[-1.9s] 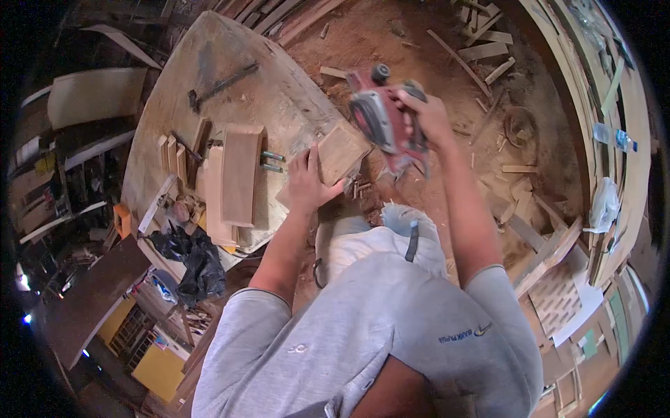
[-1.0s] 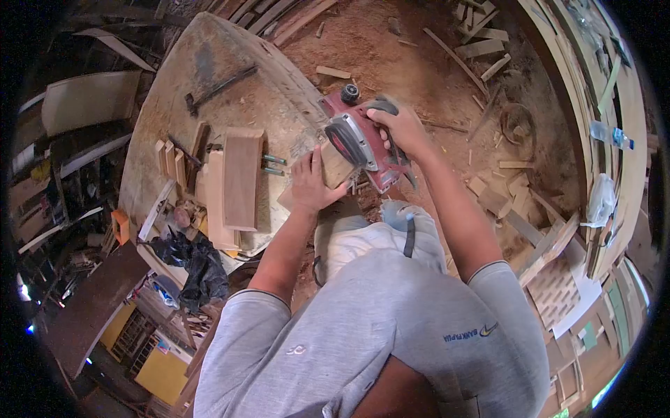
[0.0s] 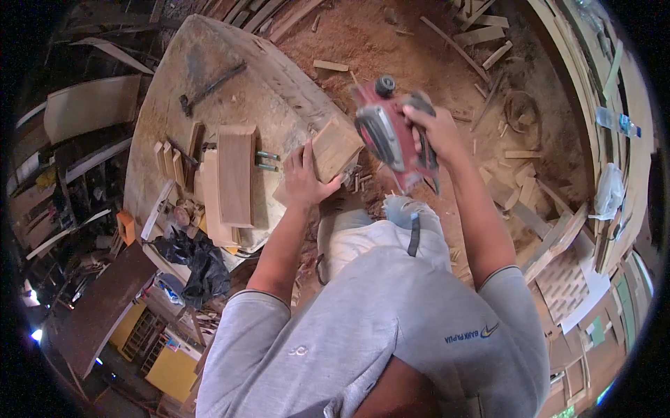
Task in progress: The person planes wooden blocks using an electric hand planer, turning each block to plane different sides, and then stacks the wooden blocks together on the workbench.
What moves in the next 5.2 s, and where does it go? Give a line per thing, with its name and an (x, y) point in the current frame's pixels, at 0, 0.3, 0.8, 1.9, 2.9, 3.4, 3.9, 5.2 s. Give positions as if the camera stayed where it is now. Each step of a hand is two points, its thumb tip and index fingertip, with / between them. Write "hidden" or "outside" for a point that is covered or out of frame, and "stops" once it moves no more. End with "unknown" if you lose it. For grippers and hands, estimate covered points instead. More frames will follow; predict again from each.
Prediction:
red electric hand planer: (396, 134) (371, 161) (358, 130) (403, 163) (354, 123) (353, 106) (477, 159) (471, 162)
bevelled wooden block: (321, 161) (319, 160) (316, 163) (319, 160) (314, 165) (319, 162) (329, 154) (214, 349)
left hand: (338, 177)/(308, 139) (341, 176)/(308, 138) (339, 175)/(307, 139) (339, 175)/(307, 139) (339, 178)/(309, 138) (337, 178)/(310, 140) (349, 150)/(323, 120) (219, 354)/(192, 337)
right hand: (403, 109)/(401, 114) (379, 142)/(384, 152) (362, 103)/(364, 108) (416, 146)/(427, 165) (359, 99)/(359, 99) (356, 70)/(360, 83) (485, 148)/(483, 161) (484, 149)/(485, 146)

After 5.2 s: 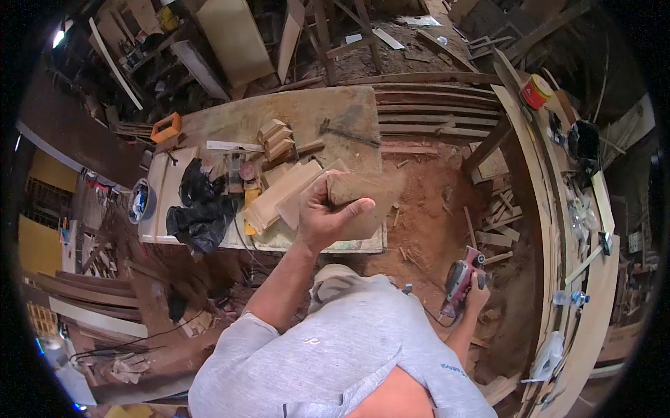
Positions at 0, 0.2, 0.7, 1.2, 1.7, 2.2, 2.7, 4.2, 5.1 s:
red electric hand planer: (461, 282) (459, 281) (456, 291) (456, 297) (437, 274) (407, 243) (406, 221) (461, 285) (458, 269)
bevelled wooden block: (363, 202) (355, 199) (365, 199) (377, 229) (372, 229) (364, 228) (361, 228) (377, 225) (390, 200)
left hand: (368, 204)/(356, 184) (364, 200)/(351, 183) (373, 191)/(362, 169) (399, 225)/(394, 216) (385, 225)/(381, 207) (371, 225)/(368, 214) (371, 227)/(369, 214) (381, 245)/(383, 208) (403, 233)/(373, 186)
right hand: (474, 273)/(473, 277) (472, 273)/(472, 276) (469, 283)/(467, 287) (465, 290)/(464, 297) (447, 275)/(447, 283) (423, 236)/(420, 246) (422, 210)/(418, 220) (477, 276)/(471, 283) (471, 260)/(468, 269)

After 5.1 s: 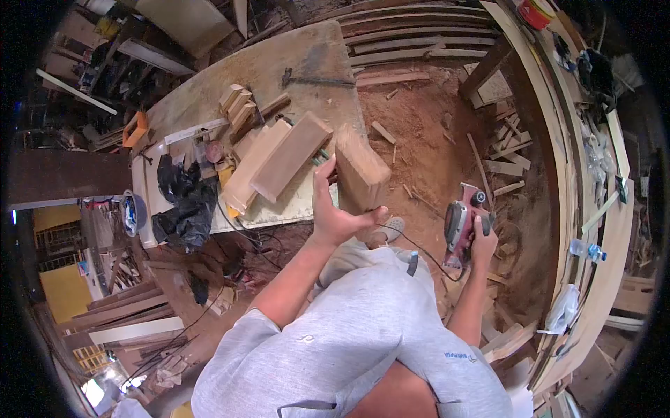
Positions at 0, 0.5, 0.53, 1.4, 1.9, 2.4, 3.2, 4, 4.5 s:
red electric hand planer: (464, 226) (438, 222) (434, 222) (407, 192) (405, 178) (407, 165) (469, 247) (470, 245) (455, 234)
bevelled wooden block: (360, 172) (358, 189) (358, 189) (351, 190) (352, 190) (355, 191) (366, 191) (356, 178) (344, 199)
left hand: (384, 211)/(335, 158) (371, 206)/(371, 168) (372, 206)/(371, 168) (373, 207)/(371, 167) (372, 206)/(372, 167) (374, 207)/(374, 168) (391, 202)/(402, 175) (393, 157)/(377, 139) (299, 178)/(299, 196)
right hand: (478, 216)/(475, 223) (451, 220)/(452, 225) (449, 218)/(448, 225) (429, 184)/(426, 195) (427, 167)/(423, 180) (427, 152)/(423, 163) (486, 248)/(478, 254) (484, 247)/(477, 254) (467, 234)/(462, 243)

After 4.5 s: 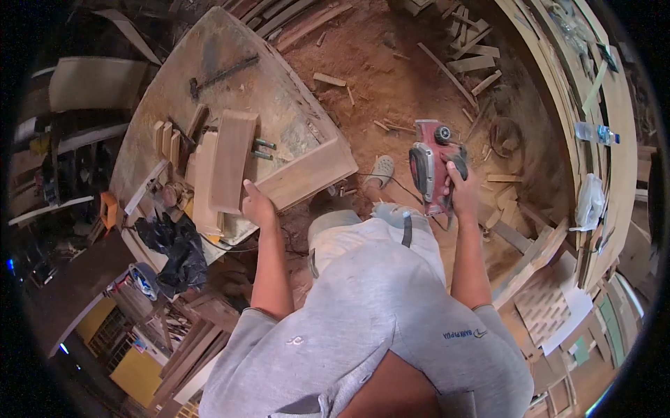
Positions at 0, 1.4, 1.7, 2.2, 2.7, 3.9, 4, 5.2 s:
red electric hand planer: (435, 167) (350, 162) (342, 138) (341, 106) (361, 163) (354, 108) (365, 116) (341, 125)
bevelled wooden block: (304, 176) (300, 165) stops
left hand: (247, 180)/(259, 195) (303, 153)/(297, 143) stops
right hand: (449, 162)/(449, 174) (367, 145)/(366, 156) (357, 120)/(357, 130) (353, 82)/(353, 91) (379, 156)/(379, 162) (365, 85)/(363, 95) (377, 99)/(380, 112) (346, 105)/(351, 115)

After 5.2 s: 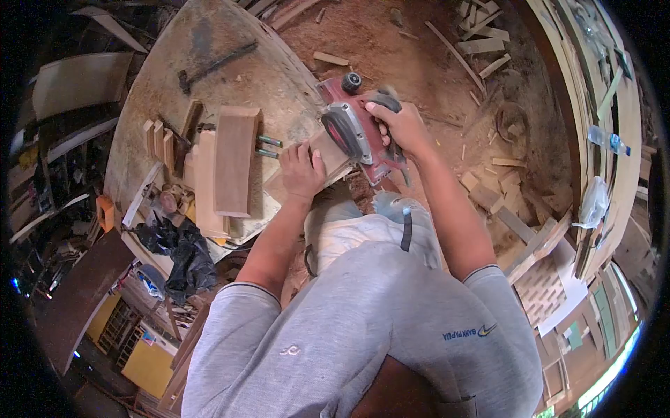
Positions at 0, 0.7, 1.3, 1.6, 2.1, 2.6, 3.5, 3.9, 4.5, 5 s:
red electric hand planer: (361, 127) (407, 123) (374, 165) (368, 141) (362, 115) (406, 154) (368, 140) (365, 129) (407, 111) (490, 189)
left hand: (317, 153)/(306, 139) (316, 152)/(305, 140) (316, 152)/(307, 140) (317, 153)/(308, 140) (318, 152)/(309, 139) (316, 152)/(307, 140) (318, 152)/(311, 140) (319, 153)/(311, 139) (326, 156)/(311, 138) (340, 184)/(326, 137)
right hand: (368, 106)/(372, 116) (429, 95)/(420, 109) (388, 150)/(395, 162) (381, 122)/(386, 133) (372, 86)/(372, 93) (428, 148)/(423, 154) (385, 132)/(390, 140) (380, 115)/(385, 124) (413, 99)/(410, 107) (495, 182)/(494, 191)

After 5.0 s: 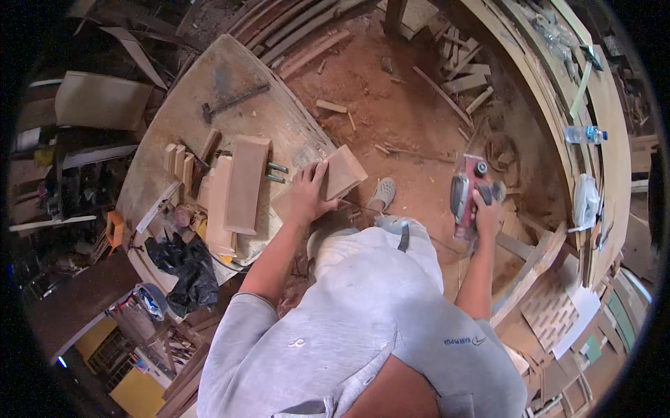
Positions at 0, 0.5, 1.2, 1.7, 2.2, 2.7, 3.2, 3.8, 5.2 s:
red electric hand planer: (471, 196) (471, 184) (434, 178) (384, 191) (364, 165) (355, 149) (352, 142) (450, 181) (458, 186)
bevelled wooden block: (321, 184) (317, 203) (316, 189) (314, 185) (309, 188) (310, 187) (317, 187) (324, 180) (306, 193)
left hand: (337, 203)/(324, 159) (334, 239)/(280, 189) (335, 203)/(320, 164) (340, 195)/(314, 159) (340, 194)/(316, 158) (341, 193)/(317, 157) (339, 194)/(318, 159) (335, 198)/(316, 156) (324, 205)/(305, 167)
right hand: (474, 189)/(476, 199) (476, 176)/(476, 184) (448, 175)/(450, 177) (401, 178)/(403, 190) (380, 150)/(385, 162) (369, 132)/(376, 146) (364, 119)/(368, 133) (459, 170)/(461, 177) (468, 177)/(470, 184)

